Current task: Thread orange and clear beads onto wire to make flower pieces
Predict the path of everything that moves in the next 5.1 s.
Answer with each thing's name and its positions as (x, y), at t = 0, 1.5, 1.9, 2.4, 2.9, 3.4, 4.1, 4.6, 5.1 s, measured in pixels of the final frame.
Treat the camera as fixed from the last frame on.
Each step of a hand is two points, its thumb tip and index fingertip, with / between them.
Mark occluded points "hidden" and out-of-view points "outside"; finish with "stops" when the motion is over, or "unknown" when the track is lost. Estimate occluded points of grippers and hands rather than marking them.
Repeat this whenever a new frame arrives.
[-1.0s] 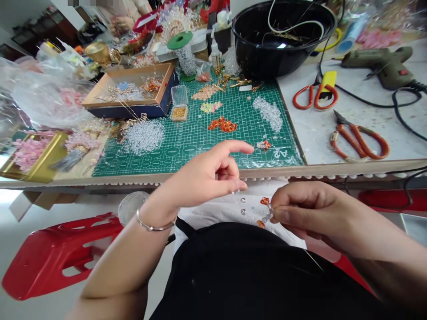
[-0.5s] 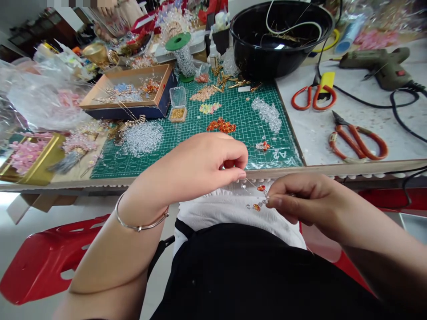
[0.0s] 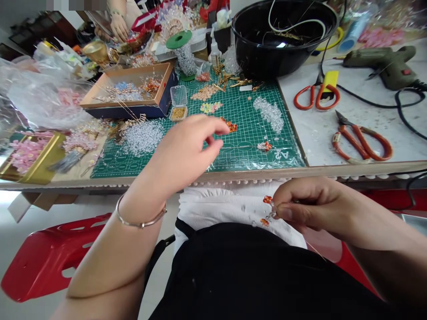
orange and clear beaded wire sprig: (266, 212) (277, 175) (271, 169) (273, 165) (273, 173) (263, 198) (253, 234) (259, 194) (268, 186)
left hand: (227, 153)/(237, 148) (274, 200)/(277, 200) (286, 217)/(294, 207) (293, 216)/(280, 176) (271, 180)/(251, 154) (268, 189)/(250, 171) (257, 185)/(264, 188) (243, 183)/(252, 168) (266, 201)/(261, 209)
right hand: (269, 212)/(277, 225) (277, 181)/(286, 201) (277, 167)/(285, 191) (282, 167)/(279, 176) (282, 171)/(291, 196) (268, 198)/(284, 221) (262, 229)/(270, 241) (266, 193)/(274, 208) (265, 199)/(278, 213)

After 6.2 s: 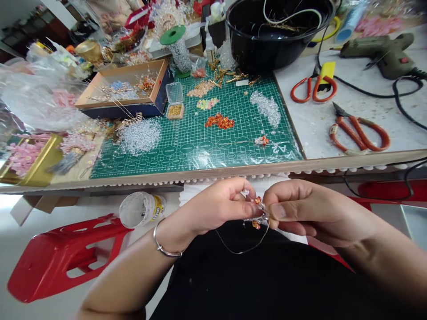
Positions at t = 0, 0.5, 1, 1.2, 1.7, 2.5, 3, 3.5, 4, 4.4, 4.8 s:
orange and clear beaded wire sprig: (258, 213) (282, 174) (265, 171) (264, 177) (260, 182) (258, 189) (254, 191) (251, 195) (250, 176) (259, 183) (266, 198)
left hand: (275, 218)/(255, 205) (268, 221)/(254, 226) (260, 202)/(255, 200) (264, 202)/(255, 210) (260, 190)/(260, 176) (264, 194)/(259, 193) (256, 194)/(257, 199) (253, 192)/(256, 200) (240, 177)/(246, 177) (259, 182)/(261, 190) (264, 187)/(264, 196)
right hand: (267, 210)/(272, 227) (291, 171)/(289, 186) (270, 173)/(278, 192) (274, 177)/(279, 193) (269, 181)/(270, 196) (272, 192)/(268, 201) (283, 180)/(266, 170) (254, 189)/(254, 196) (265, 185)/(262, 186) (258, 196)/(246, 176) (263, 200)/(243, 185)

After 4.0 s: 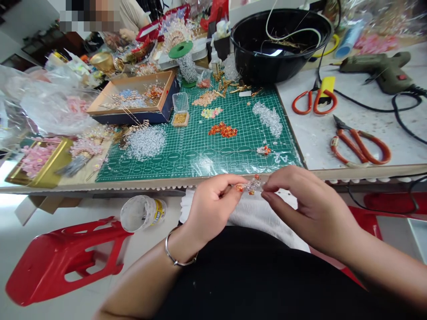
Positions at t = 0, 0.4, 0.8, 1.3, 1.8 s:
orange and clear beaded wire sprig: (252, 186) (261, 194) (267, 208) (268, 196) (270, 204)
left hand: (242, 187)/(248, 187) (260, 193)/(263, 200) (266, 197)/(265, 206) (256, 197)/(259, 195) (255, 196)/(261, 203)
right hand: (266, 195)/(264, 196) (259, 206)/(248, 187) (264, 210)/(245, 194) (265, 201)/(266, 194) (267, 187)/(267, 193)

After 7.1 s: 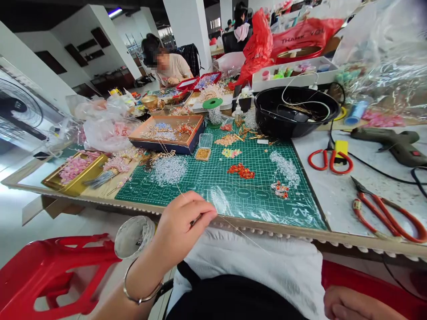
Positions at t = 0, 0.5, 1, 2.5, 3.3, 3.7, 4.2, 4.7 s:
length of thin wire: (230, 226) (244, 232) (259, 239) (267, 221) (293, 268) (295, 266) (296, 268) (292, 258)
small orange bead: hidden hidden hidden (234, 167) (286, 258) (290, 259) stops
left hand: (210, 211)/(218, 214) (288, 290)/(272, 288) (260, 238)/(256, 243) (231, 166)/(229, 170) (293, 254)/(285, 254) (297, 256)/(286, 255) (300, 261)/(287, 259) (290, 258)/(297, 260)

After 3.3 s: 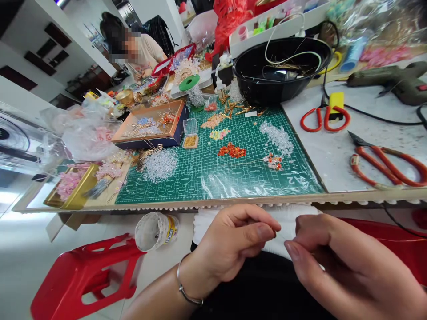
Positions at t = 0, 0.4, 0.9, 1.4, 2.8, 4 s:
length of thin wire: (284, 242) (285, 240) (286, 242) (281, 233) (274, 233) (277, 250)
left hand: (280, 231)/(274, 230) (284, 231)/(276, 231) (288, 236)/(277, 235) (278, 234)/(286, 235) (244, 220)/(246, 228) (297, 201)/(294, 208)
right hand: (284, 244)/(306, 270) (289, 241)/(307, 267) (289, 244)/(305, 269) (280, 231)/(284, 249) (283, 272)/(280, 272) (279, 310)/outside

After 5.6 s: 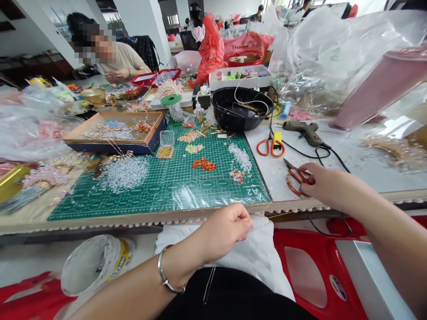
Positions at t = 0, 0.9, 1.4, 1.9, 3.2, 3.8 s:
length of thin wire: (230, 236) (233, 241) (238, 240) (230, 235) (254, 209) (251, 212)
left hand: (254, 223)/(248, 230) (252, 222)/(247, 232) (258, 229)/(251, 238) (249, 212)/(246, 223) (248, 218)/(254, 207) (244, 215)/(257, 208)

